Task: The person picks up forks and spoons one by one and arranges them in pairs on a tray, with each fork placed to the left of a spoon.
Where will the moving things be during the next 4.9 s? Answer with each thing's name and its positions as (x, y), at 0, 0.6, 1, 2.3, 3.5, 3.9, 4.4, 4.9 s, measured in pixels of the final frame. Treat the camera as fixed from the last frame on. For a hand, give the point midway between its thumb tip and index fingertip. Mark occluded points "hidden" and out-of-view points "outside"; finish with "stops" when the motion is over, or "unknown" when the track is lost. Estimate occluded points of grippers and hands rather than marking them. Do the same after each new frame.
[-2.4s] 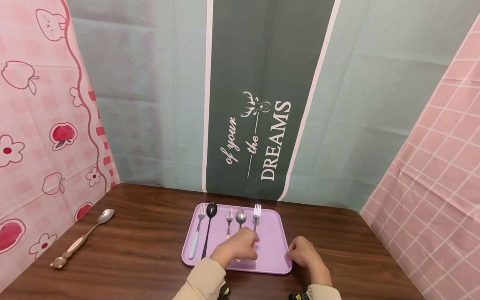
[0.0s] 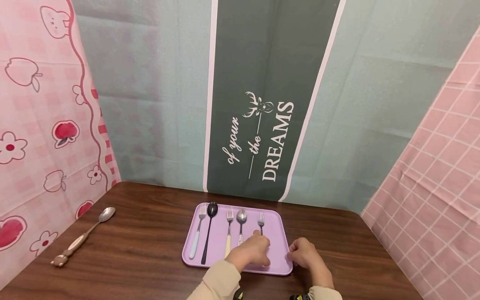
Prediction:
left hand: (271, 261) (265, 261) (266, 261) (217, 243) (178, 241) (167, 240) (150, 238) (136, 234)

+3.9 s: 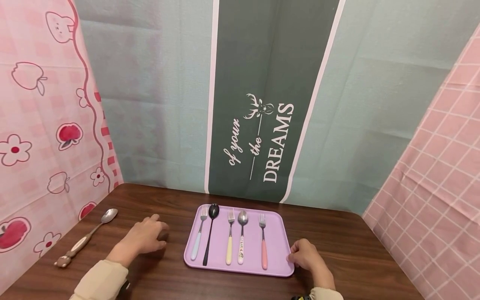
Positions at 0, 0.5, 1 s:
left hand: (168, 241) (152, 239) (138, 235)

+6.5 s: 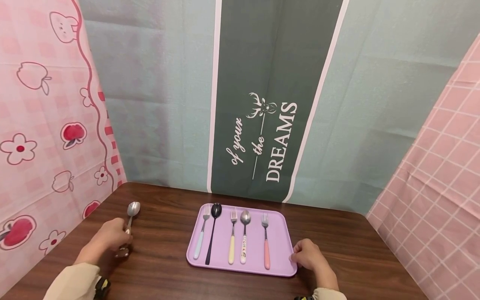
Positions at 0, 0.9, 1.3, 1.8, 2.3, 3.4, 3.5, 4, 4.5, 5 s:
metal spoon with bear handle: (127, 228) (149, 228) (158, 228) (167, 226) (176, 224) (201, 224) (203, 224) (212, 225) (221, 225) (232, 227)
left hand: (126, 241) (148, 241) (157, 240) (168, 237) (177, 236) (202, 236) (204, 236) (214, 237) (223, 237) (236, 239)

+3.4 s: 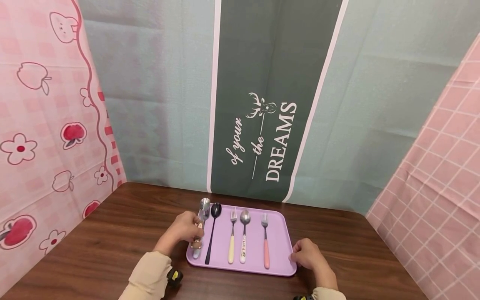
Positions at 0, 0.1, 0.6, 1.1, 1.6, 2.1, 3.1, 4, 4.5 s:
metal spoon with bear handle: (201, 223) (203, 223) (212, 224) (221, 224) (232, 227) (244, 230) (260, 236) (276, 238) (278, 238)
left hand: (202, 235) (204, 236) (214, 237) (222, 237) (235, 239) (248, 243) (264, 249) (282, 253) (285, 250)

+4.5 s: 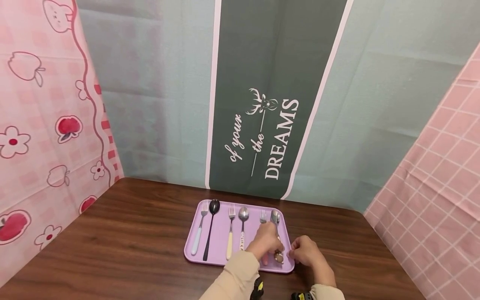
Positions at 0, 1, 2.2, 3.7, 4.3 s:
left hand: (284, 249) (285, 251) (276, 249) (208, 241) (204, 241)

